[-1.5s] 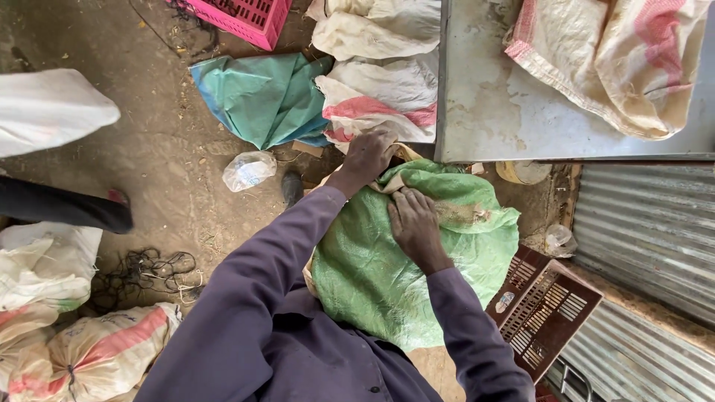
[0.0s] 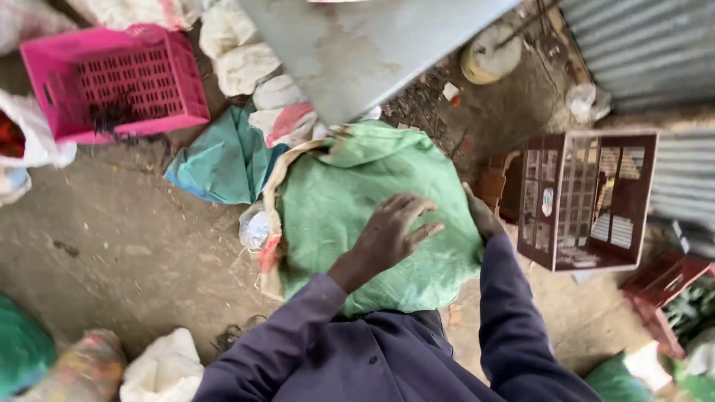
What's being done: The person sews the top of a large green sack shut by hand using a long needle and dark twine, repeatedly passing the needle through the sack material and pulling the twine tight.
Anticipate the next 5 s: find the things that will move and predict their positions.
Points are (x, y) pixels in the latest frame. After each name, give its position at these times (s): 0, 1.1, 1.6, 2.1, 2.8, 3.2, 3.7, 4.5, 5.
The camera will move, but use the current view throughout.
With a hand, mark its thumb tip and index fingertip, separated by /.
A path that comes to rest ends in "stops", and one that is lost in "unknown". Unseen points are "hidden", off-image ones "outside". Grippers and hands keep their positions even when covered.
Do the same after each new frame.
green woven sack: (374, 218) (379, 232) (377, 277) (386, 239) (338, 254) (374, 196) (381, 195) (369, 231) (364, 250)
white sack with red stripes: (271, 229) (443, 219) (355, 232) (259, 246) (258, 244) (247, 269) (254, 267) (290, 276) (284, 306)
left hand: (438, 222)/(436, 204) (372, 247)/(373, 243) (327, 266)/(316, 247) (287, 286)/(276, 262) (271, 307)/(266, 294) (264, 311)/(262, 309) (274, 321)/(264, 321) (323, 314)/(314, 315) (317, 348)/(313, 343)
right hand: (447, 178)/(438, 198) (468, 296)/(483, 273) outside (383, 383)/(401, 337) (272, 295)/(272, 268) (293, 285)/(301, 280) (279, 269)/(285, 262) (337, 298)/(348, 295) (309, 323)/(316, 314)

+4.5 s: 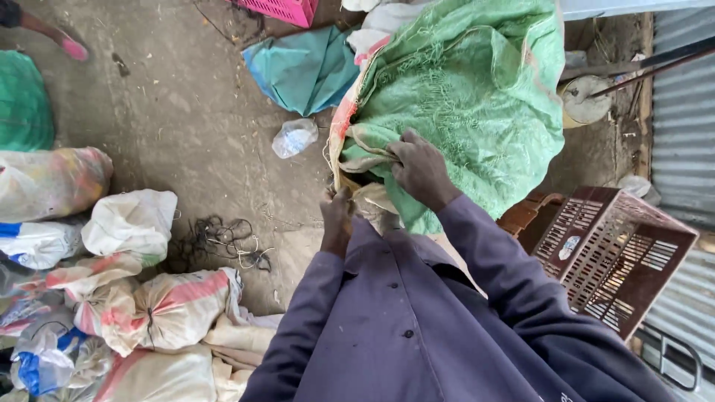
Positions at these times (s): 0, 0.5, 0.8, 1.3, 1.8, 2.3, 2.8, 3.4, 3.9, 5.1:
green woven sack: (458, 106) (452, 110) (448, 120) (444, 115) (454, 124) (458, 117) (450, 109) (455, 114) (462, 119) (529, 121)
white sack with red stripes: (344, 140) (339, 143) (342, 142) (334, 139) (337, 142) (344, 128) (340, 125) (337, 119) (337, 143) (477, 188)
left hand: (352, 189)/(341, 189) (345, 196)/(339, 197) (356, 213)/(352, 202) (345, 210)/(337, 202) (364, 218)/(357, 235) (344, 176)/(331, 170) (336, 170)/(341, 166) (330, 165)/(327, 173) (458, 221)/(465, 218) (490, 191)/(495, 176)
right hand: (389, 160)/(400, 163) (356, 164)/(366, 160) (361, 213)/(367, 219) (353, 204)/(360, 208) (357, 208)/(357, 210) (340, 171)/(355, 155) (331, 176)/(337, 176) (326, 195)/(336, 172) (404, 248)/(405, 249) (482, 202)/(476, 223)

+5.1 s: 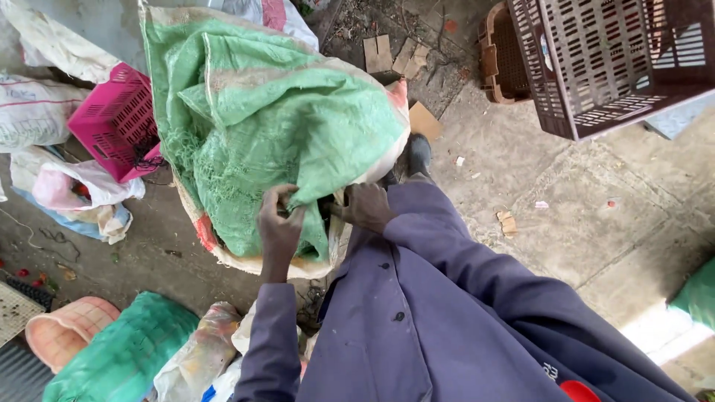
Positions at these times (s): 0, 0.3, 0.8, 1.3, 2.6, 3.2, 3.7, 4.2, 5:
green woven sack: (268, 128) (276, 140) (270, 146) (265, 147) (253, 133) (258, 144) (250, 155) (243, 145) (202, 143)
white sack with red stripes: (313, 195) (287, 202) (265, 213) (258, 211) (269, 163) (258, 168) (273, 169) (265, 163) (265, 168)
left hand: (307, 202)/(297, 191) (347, 222)/(352, 214) (351, 216)/(351, 206) (350, 226)/(353, 204) (335, 172)/(336, 161) (365, 144)/(353, 142) (333, 144)/(322, 125) (345, 140)/(329, 125) (263, 99)/(263, 99)
right hand: (323, 205)/(350, 210) (375, 198)/(381, 223) (345, 211)/(366, 240) (343, 217)/(360, 242) (354, 131)/(366, 142) (351, 128)/(375, 137) (365, 137)/(368, 128) (337, 95)/(356, 86) (318, 86)/(328, 79)

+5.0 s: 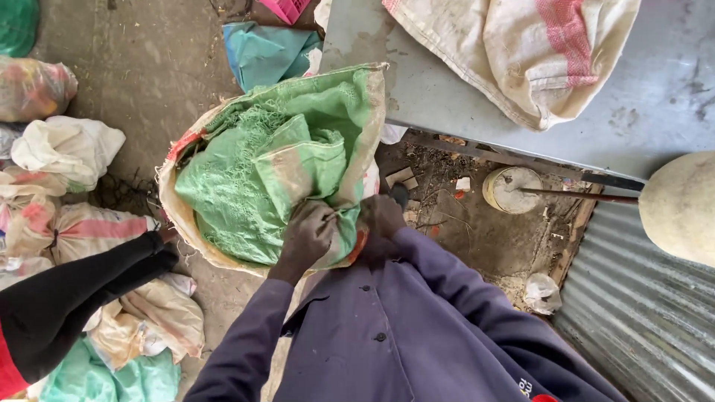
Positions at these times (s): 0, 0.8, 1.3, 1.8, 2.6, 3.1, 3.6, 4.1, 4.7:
green woven sack: (277, 168) (277, 182) (286, 170) (266, 170) (250, 172) (281, 196) (264, 194) (261, 191) (275, 196)
white sack with red stripes: (274, 184) (266, 203) (261, 190) (269, 186) (266, 188) (267, 191) (256, 190) (261, 191) (252, 177)
left hand: (333, 215)/(333, 212) (351, 241)/(350, 226) (365, 193)/(368, 192) (384, 174)/(386, 128) (334, 171)/(326, 170) (357, 142)/(353, 139) (299, 133)/(284, 98) (299, 133)/(288, 123) (325, 117)/(313, 102)
right hand: (359, 212)/(366, 218) (372, 210)/(369, 230) (354, 219)/(363, 243) (365, 190)/(380, 189) (350, 143)/(360, 145) (353, 142)/(374, 148) (311, 107)/(299, 86) (278, 91)/(295, 92) (284, 95)/(295, 102)

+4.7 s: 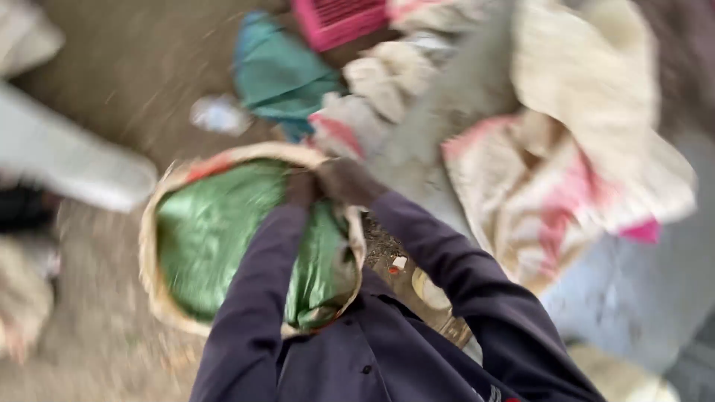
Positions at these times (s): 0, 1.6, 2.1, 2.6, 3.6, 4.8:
green woven sack: (246, 240) (268, 236) stops
white sack with red stripes: (252, 240) (255, 264) (255, 264) (255, 264) (265, 242) (277, 241)
dark twine: hidden (355, 198) (375, 355) outside (279, 347) (284, 361)
left hand: (333, 189)/(328, 170) (233, 341)/(233, 328) (187, 339)/(202, 326) (196, 358)/(198, 331) (249, 338)/(246, 336) (272, 348)/(276, 324)
right hand: (318, 172)/(325, 182) (343, 201)/(348, 221) unknown

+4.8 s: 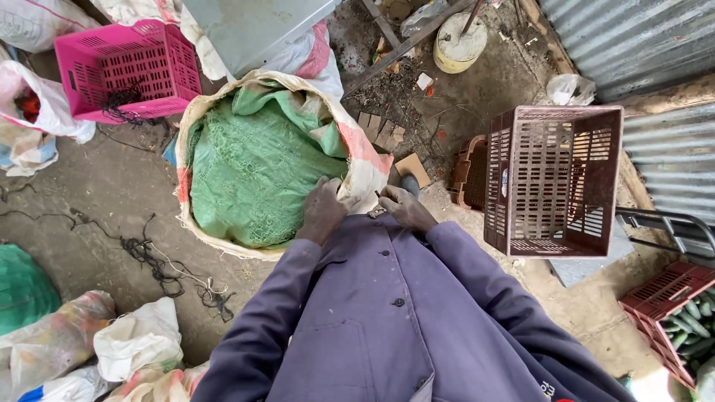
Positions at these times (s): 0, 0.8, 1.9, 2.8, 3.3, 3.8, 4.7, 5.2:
dark twine: (379, 195) (404, 183) (356, 189) (352, 186) (363, 196) (358, 198) (378, 202) (362, 204)
left hand: (355, 198)/(341, 189) (337, 209)/(326, 202) (349, 188)/(344, 192) (343, 190)/(343, 194) (393, 226)/(392, 223) (361, 216)/(369, 224) (379, 203)/(389, 214) (388, 205)/(373, 205)
right hand: (379, 200)/(380, 204) (406, 188)/(405, 194) (363, 192)/(357, 190) (354, 190)/(355, 182) (371, 193)/(387, 218) (364, 207)/(371, 222) (412, 214)/(402, 209) (391, 215)/(386, 215)

